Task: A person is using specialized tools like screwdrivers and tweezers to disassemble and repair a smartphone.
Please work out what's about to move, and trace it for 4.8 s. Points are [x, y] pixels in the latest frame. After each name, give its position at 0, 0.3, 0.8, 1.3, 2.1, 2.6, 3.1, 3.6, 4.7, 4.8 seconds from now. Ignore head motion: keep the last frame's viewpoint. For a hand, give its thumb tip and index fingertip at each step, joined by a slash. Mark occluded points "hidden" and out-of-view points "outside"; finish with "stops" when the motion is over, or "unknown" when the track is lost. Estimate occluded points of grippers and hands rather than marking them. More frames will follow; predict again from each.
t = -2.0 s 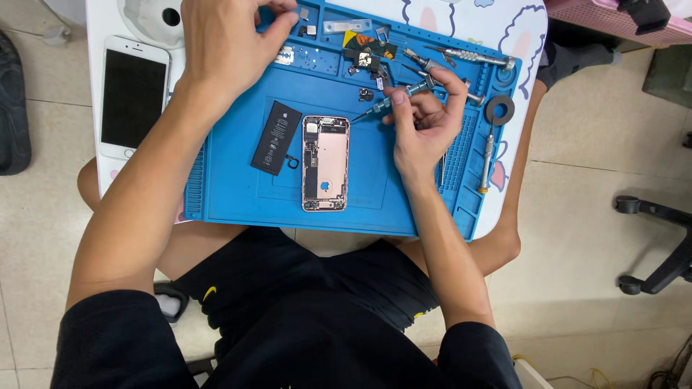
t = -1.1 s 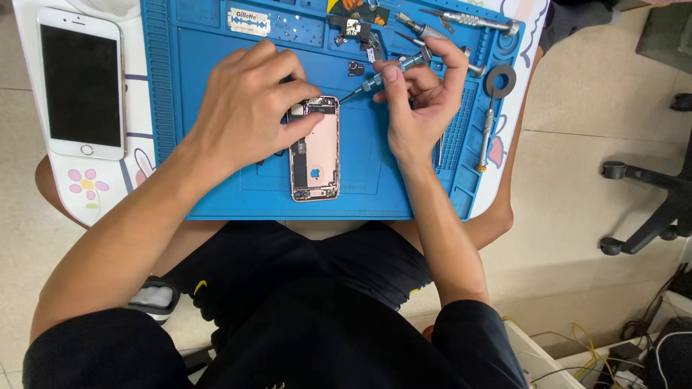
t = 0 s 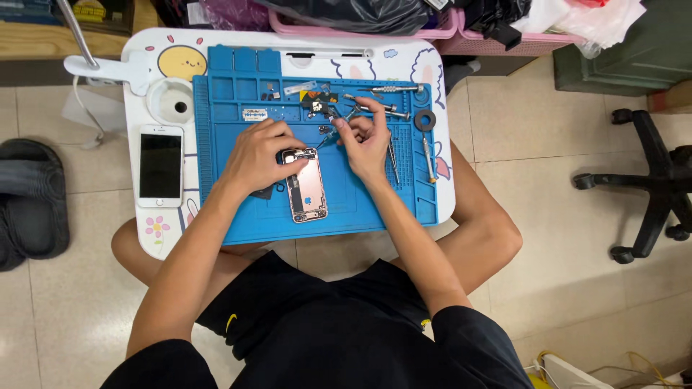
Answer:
teal precision screwdriver: [336, 131] [338, 135] [337, 136] [338, 136] [343, 136] [352, 126] [367, 136] [347, 178] [326, 189] [326, 188]
left hand: [305, 159]/[301, 150] [306, 162]/[303, 153] [303, 159]/[300, 147] [329, 267]/[321, 266] [332, 243]/[308, 197] [327, 227]/[310, 189] [320, 190]/[310, 165] [311, 163]/[308, 156] [313, 167]/[309, 148] [313, 166]/[310, 150]
right hand: [340, 120]/[357, 100] [342, 122]/[356, 100] [343, 122]/[357, 101] [339, 125]/[354, 104] [343, 125]/[358, 105] [357, 117]/[376, 96] [371, 133]/[375, 128] [342, 180]/[352, 180] [322, 200]/[324, 198] [324, 200]/[326, 198]

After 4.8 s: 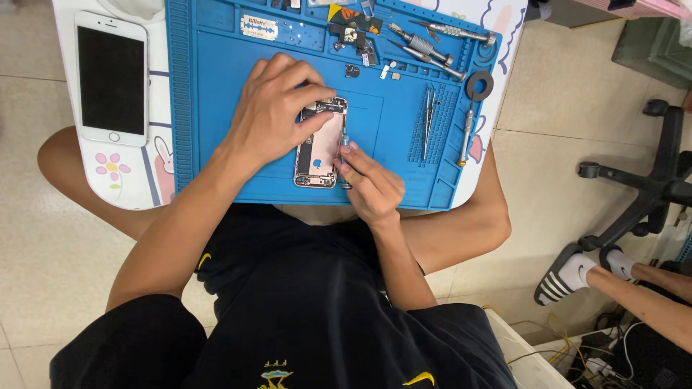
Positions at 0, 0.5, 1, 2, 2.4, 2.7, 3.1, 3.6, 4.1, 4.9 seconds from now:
teal precision screwdriver: [345, 149] [365, 153] [378, 138] [372, 153] stops
curved metal tweezers: [428, 123] [428, 123] [428, 123] [410, 129] [413, 131] [387, 119] [374, 112] [372, 112] [366, 116] [367, 115]
left hand: [333, 116]/[333, 96] [337, 102]/[327, 108] [336, 114]/[328, 106] [335, 114]/[328, 107] [336, 115]/[328, 107] [336, 113]/[329, 106] [335, 113]/[328, 105] [335, 113]/[328, 107] [335, 116]/[327, 106] [334, 145]/[334, 100]
right hand: [338, 163]/[343, 163] [356, 162]/[370, 164] [374, 149]/[370, 149] [408, 127]/[415, 111] [407, 130]/[410, 126] [373, 114]/[373, 112] [364, 107]/[362, 106] [363, 108]/[360, 108] [364, 111]/[363, 114] [366, 110]/[369, 119]

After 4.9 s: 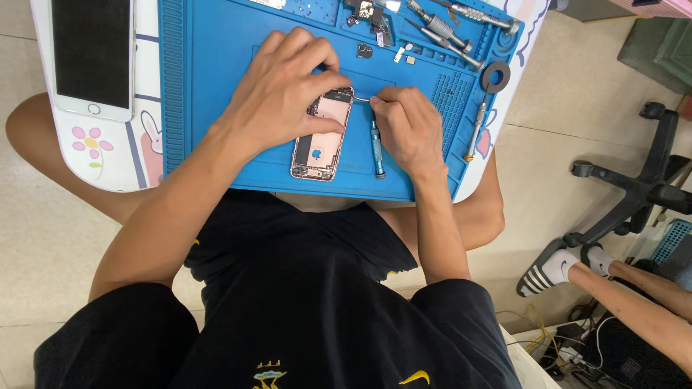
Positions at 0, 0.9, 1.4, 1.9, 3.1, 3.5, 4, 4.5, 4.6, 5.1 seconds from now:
opened rose-gold phone housing: [321, 133] [321, 131] [320, 131] [321, 132] [322, 130] [317, 126] [326, 109] stops
teal precision screwdriver: [376, 146] [376, 146] [376, 146] [376, 146] [438, 111] [441, 113] [441, 120] stops
curved metal tweezers: [376, 102] [423, 83] outside outside [454, 127] [463, 128] [440, 169] [457, 163] [469, 144] [401, 163]
small black phone component: [338, 96] [382, 66] outside outside hidden hidden hidden hidden hidden hidden
left hand: [339, 132]/[344, 83] [340, 107]/[345, 77] [338, 107]/[343, 81] [337, 109]/[341, 82] [329, 155]/[310, 107] [333, 180]/[311, 136] [334, 168]/[318, 116] [284, 141]/[275, 123] [280, 135]/[274, 122] [258, 119]/[246, 99]
right hand: [378, 97]/[381, 107] [416, 81]/[416, 82] outside outside [432, 124]/[435, 137] [442, 116]/[454, 121] [444, 172]/[431, 158] [438, 138]/[443, 148] [447, 122]/[457, 133] [379, 147]/[389, 145]

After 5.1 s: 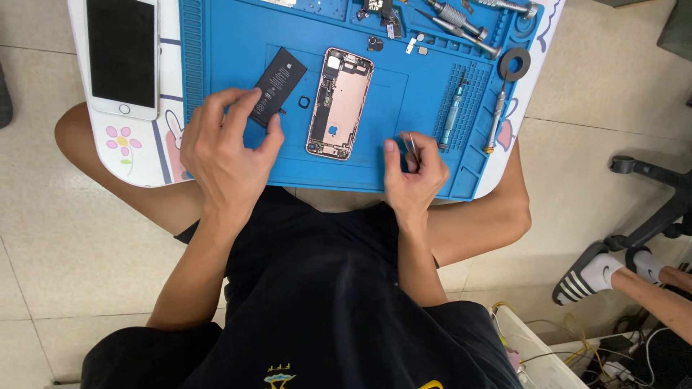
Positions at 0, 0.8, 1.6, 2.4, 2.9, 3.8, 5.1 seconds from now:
curved metal tweezers: [413, 155] [406, 151] [398, 154] [394, 154] [393, 155] [422, 129] [433, 52]
black phone battery: [275, 88] [229, 67] [180, 9] outside outside hidden hidden
left hand: [271, 114]/[257, 93] [228, 91]/[225, 79] [170, 5]/outside outside outside [344, 117]/[351, 41] [340, 78]/[346, 32]
right hand: [390, 138]/[401, 137] [386, 138]/[393, 138] [386, 141]/[389, 144] [384, 141]/[386, 143] [384, 142]/[386, 144] [426, 134]/[416, 133] [420, 43]/[415, 38]

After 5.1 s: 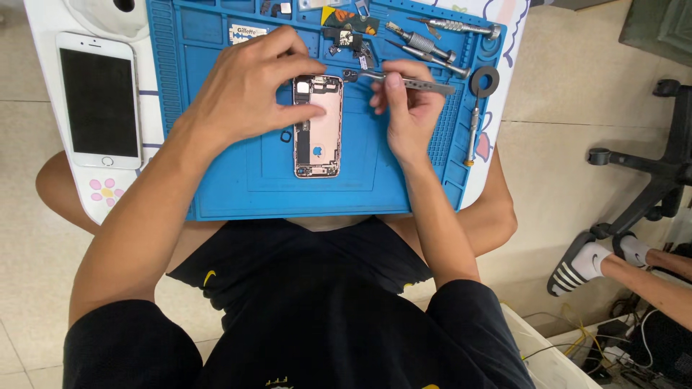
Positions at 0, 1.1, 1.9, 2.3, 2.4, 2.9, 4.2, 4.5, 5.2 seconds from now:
curved metal tweezers: [405, 82] [430, 78] [416, 76] [429, 81] [432, 88] [533, 183] [400, 161] [362, 198] [428, 196]
left hand: [318, 112]/[320, 69] [298, 67]/[305, 54] [304, 66]/[310, 60] [123, 173]/[127, 174] [92, 202]/[93, 206] [94, 206]/[96, 174] [80, 160]/[87, 148] [4, 236]/outside [311, 171]/[295, 123]
right hand: [391, 75]/[387, 69] [416, 72]/[407, 72] [400, 71]/[388, 69] [412, 74]/[398, 72] [415, 82]/[401, 77] [523, 170]/[519, 148] [376, 163]/[375, 146] [332, 196]/[333, 185] [425, 196]/[417, 167]

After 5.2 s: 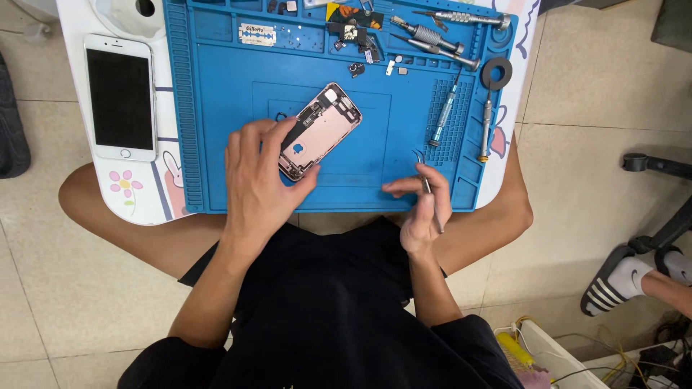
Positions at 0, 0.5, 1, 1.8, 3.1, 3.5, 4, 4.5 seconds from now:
opened rose-gold phone housing: [317, 131] [303, 122] stops
curved metal tweezers: [429, 193] [401, 133] [407, 105] [406, 112] [315, 185] [312, 199] [286, 219] [362, 172]
left hand: [311, 168]/[292, 118] [288, 145]/[289, 115] [330, 164]/[328, 138] [312, 149]/[305, 131] [57, 145]/[32, 114] [92, 135]/[80, 110] [53, 209]/[52, 169] [238, 179]/[214, 138]
right hand: [426, 193]/[418, 164] [382, 128]/[374, 121] [384, 103]/[387, 100] [379, 108]/[381, 103] [259, 236]/[258, 174] [238, 252]/[248, 180] [233, 289]/[235, 219] [294, 197]/[301, 163]

